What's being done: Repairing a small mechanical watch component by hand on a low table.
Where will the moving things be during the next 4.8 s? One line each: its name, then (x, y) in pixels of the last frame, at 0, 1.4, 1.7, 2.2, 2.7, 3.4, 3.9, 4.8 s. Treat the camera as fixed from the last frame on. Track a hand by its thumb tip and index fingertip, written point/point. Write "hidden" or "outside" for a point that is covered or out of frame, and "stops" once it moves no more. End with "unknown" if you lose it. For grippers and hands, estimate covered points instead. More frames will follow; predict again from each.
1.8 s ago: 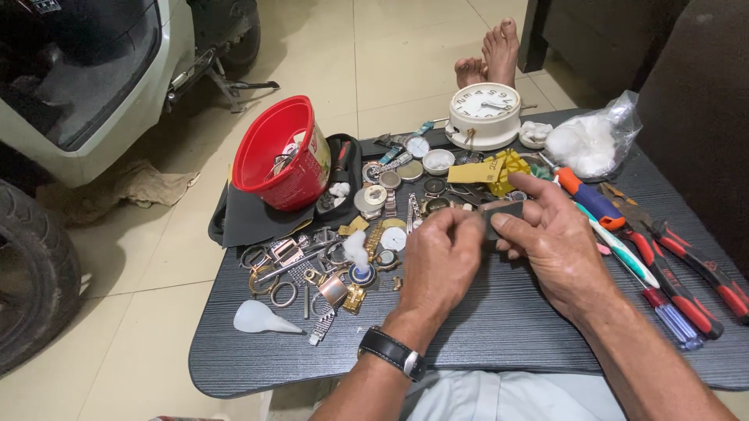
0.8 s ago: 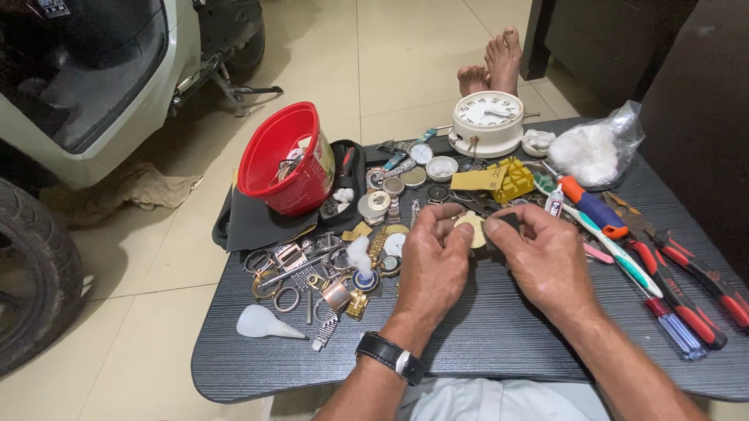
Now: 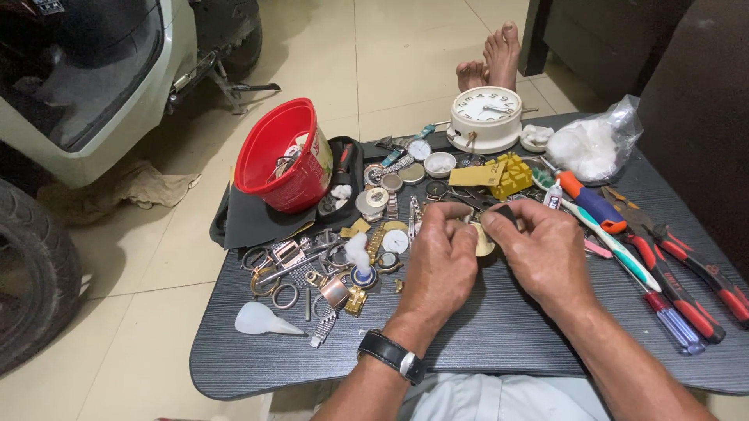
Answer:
small black sandpaper piece: (503, 215) (501, 219) (497, 222) (493, 232) (491, 235) (511, 215) (500, 217) (498, 225)
right hand: (490, 222)/(488, 218) (488, 226)/(490, 224) (487, 233)/(490, 229) (481, 250)/(491, 248) (479, 252)/(491, 241) (499, 220)/(506, 202) (491, 227)/(497, 207) (487, 236)/(484, 226)

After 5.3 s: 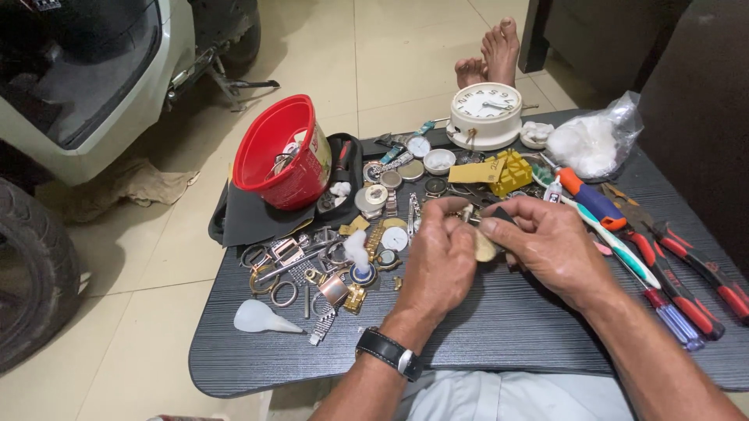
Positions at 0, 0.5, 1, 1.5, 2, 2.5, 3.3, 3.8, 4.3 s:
round gold watch dial: (482, 244) (472, 221) (475, 220) (468, 220) (475, 222) (465, 227) (465, 222) stops
small black sandpaper piece: (497, 218) (498, 218) (510, 209) (503, 210) (509, 212) (537, 217) (509, 212) (496, 214) (493, 218)
left hand: (457, 231)/(461, 203) (456, 226)/(460, 202) (461, 229)/(466, 204) (458, 218)/(460, 207) (485, 219)/(470, 211) (459, 219)/(466, 208) (445, 224)/(461, 206) (454, 221)/(462, 206) (454, 219)/(456, 203)
right hand: (489, 228)/(487, 217) (484, 222)/(495, 202) (502, 209)/(511, 202) (496, 209)/(508, 203) (496, 216)/(503, 208) (533, 212)/(532, 207) (499, 211)/(503, 206) (488, 216)/(495, 211) (486, 222)/(494, 214)

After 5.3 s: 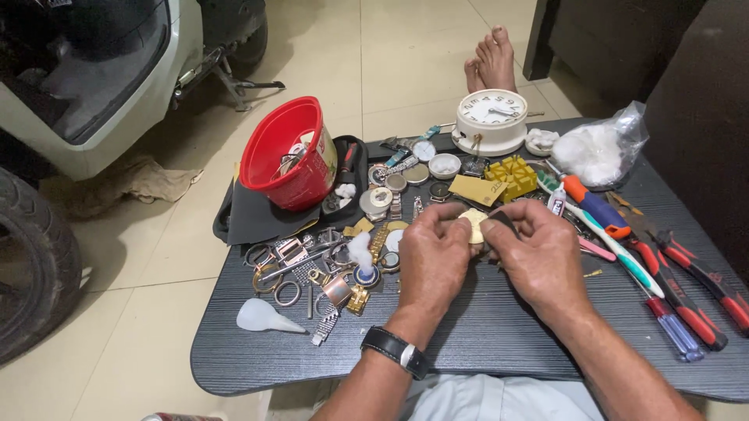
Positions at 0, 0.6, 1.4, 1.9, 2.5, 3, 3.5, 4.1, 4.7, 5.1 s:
round gold watch dial: (473, 226) (471, 226) (473, 228) (476, 234) (475, 227) (475, 229) (475, 230) (486, 242) (484, 234) (485, 241)
left hand: (460, 226)/(460, 210) (458, 222)/(463, 213) (459, 224)/(468, 214) (458, 226)/(474, 220) (467, 231)/(460, 202) (467, 230)/(460, 209) (466, 228)/(468, 211) (474, 237)/(466, 216) (473, 235)/(479, 219) (468, 237)/(465, 208)
right hand: (490, 228)/(494, 219) (491, 228)/(501, 223) (493, 226)/(502, 221) (495, 220)/(504, 219) (492, 228)/(498, 221) (497, 229)/(504, 218) (496, 230)/(510, 213) (492, 221)/(504, 208) (493, 223)/(508, 202) (491, 228)/(501, 205)

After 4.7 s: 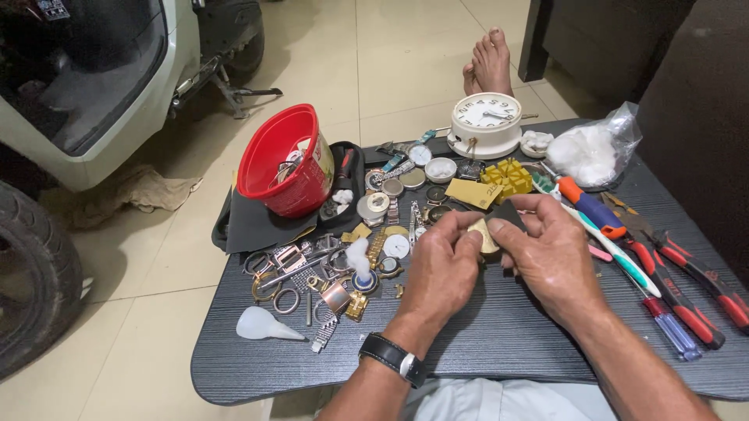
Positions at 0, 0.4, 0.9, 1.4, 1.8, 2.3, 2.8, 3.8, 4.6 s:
left hand: (473, 236)/(479, 219) (467, 237)/(465, 209) (465, 237)/(463, 205) (461, 230)/(459, 210) (463, 231)/(463, 212) (468, 235)/(464, 204) (494, 242)/(490, 250) (478, 239)/(473, 219) (475, 231)/(462, 217)
right hand: (492, 224)/(508, 202) (491, 228)/(501, 206) (495, 235)/(505, 201) (497, 245)/(491, 214) (493, 239)/(490, 218) (511, 217)/(506, 210) (503, 227)/(507, 191) (509, 221)/(508, 215) (497, 229)/(504, 227)

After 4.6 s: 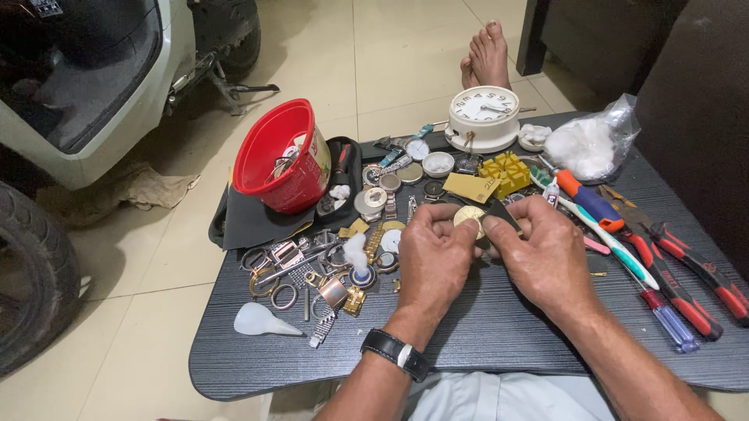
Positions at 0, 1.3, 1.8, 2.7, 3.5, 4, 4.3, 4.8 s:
left hand: (471, 227)/(458, 213) (467, 220)/(461, 212) (454, 216)/(459, 209) (449, 200)/(449, 224) (454, 215)/(464, 213) (455, 221)/(463, 219) (456, 223)/(469, 224) (450, 223)/(464, 224)
right hand: (493, 225)/(500, 223) (496, 218)/(489, 198) (481, 225)/(471, 210) (498, 204)/(489, 221) (496, 212)/(496, 209) (495, 214)/(501, 213) (490, 215)/(500, 211) (491, 217)/(500, 217)

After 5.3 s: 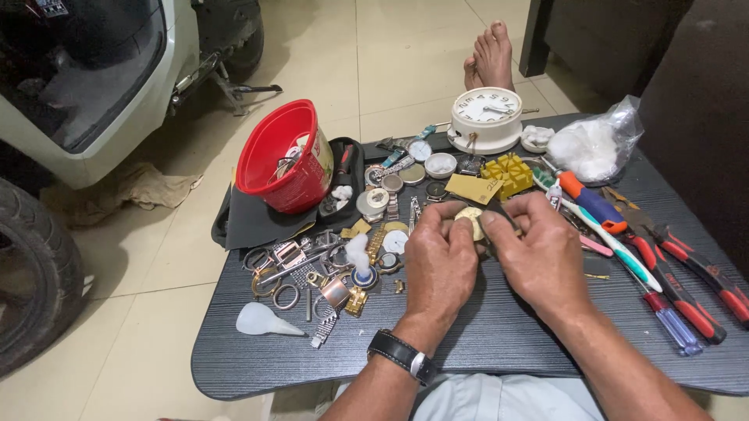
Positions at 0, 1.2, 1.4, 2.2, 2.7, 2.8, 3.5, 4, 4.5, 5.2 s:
round gold watch dial: (470, 222) (477, 229) (478, 229) (478, 238) (467, 228) (464, 224) (469, 229) (481, 233) (468, 219) (471, 224)
small black sandpaper piece: (494, 210) (496, 212) (497, 210) (492, 218) (502, 212) (515, 207) (502, 216) (503, 215) (516, 210) (503, 218)
left hand: (460, 224)/(461, 207) (464, 227)/(471, 216) (465, 227)/(472, 217) (451, 225)/(455, 205) (449, 220)/(452, 202) (453, 220)/(457, 204) (447, 214)/(448, 203) (466, 212)/(460, 214) (454, 219)/(455, 196) (459, 226)/(456, 201)
right hand: (491, 219)/(502, 215) (494, 217)/(503, 214) (493, 217)/(504, 215) (485, 229)/(495, 222) (498, 218)/(508, 214) (505, 208)/(515, 208) (486, 229)/(499, 220) (490, 228)/(507, 213) (507, 215)/(516, 206) (500, 227)/(507, 207)

